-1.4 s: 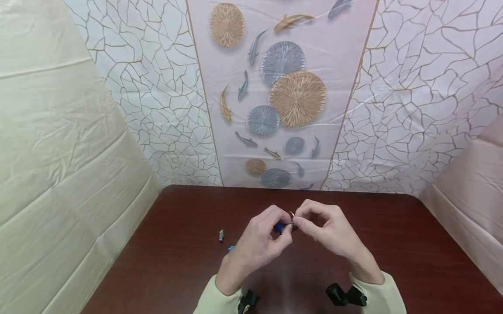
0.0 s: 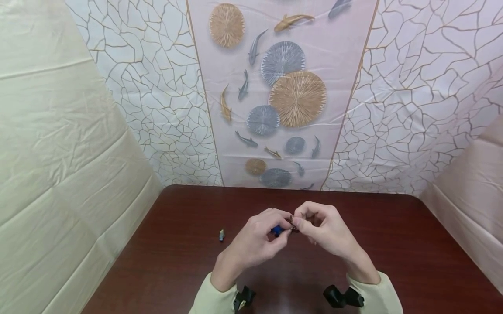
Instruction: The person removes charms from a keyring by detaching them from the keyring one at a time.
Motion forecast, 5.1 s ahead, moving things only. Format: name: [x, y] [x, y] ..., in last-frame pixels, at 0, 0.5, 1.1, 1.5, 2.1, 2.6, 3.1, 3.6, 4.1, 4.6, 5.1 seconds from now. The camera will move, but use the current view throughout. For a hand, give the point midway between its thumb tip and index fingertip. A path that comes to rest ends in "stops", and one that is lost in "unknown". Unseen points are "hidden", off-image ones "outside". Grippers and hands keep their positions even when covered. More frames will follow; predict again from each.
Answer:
dark blue charm: [277, 230] [278, 230] [276, 231] [275, 231] [266, 228] [266, 229] [266, 230] [267, 232] stops
metal keyring with key: [293, 224] [293, 224] [294, 225] [292, 228] [284, 222] [284, 225] [284, 230] [287, 227] [291, 239] stops
right hand: [299, 221] [299, 219] [299, 219] [299, 220] [293, 225] [292, 227] [293, 231] [292, 222] [295, 229] stops

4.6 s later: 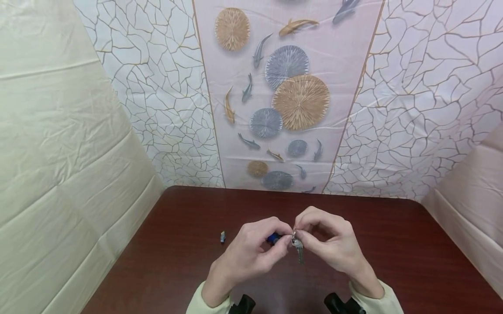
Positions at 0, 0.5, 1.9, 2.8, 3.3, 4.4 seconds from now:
dark blue charm: [273, 238] [272, 237] [271, 231] [271, 227] stops
metal keyring with key: [297, 243] [297, 243] [289, 224] [285, 236] [286, 229] [287, 225]
left hand: [296, 238] [295, 237] [292, 228] [288, 225] stops

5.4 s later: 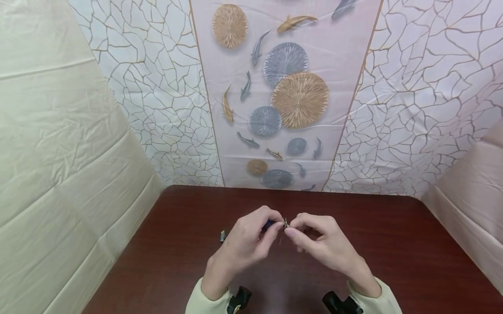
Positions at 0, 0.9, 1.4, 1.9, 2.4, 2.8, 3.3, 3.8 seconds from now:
dark blue charm: [269, 224] [259, 218] [258, 215] [242, 214] [240, 218] stops
metal keyring with key: [284, 228] [282, 228] [300, 231] [321, 240] [340, 242] [348, 245] [345, 255] [342, 254]
left hand: [286, 223] [278, 216] [264, 208] [249, 204] [249, 210] [250, 211] stops
right hand: [294, 234] [297, 229] [310, 226] [325, 230] [342, 231] [349, 234] [346, 242] [342, 241]

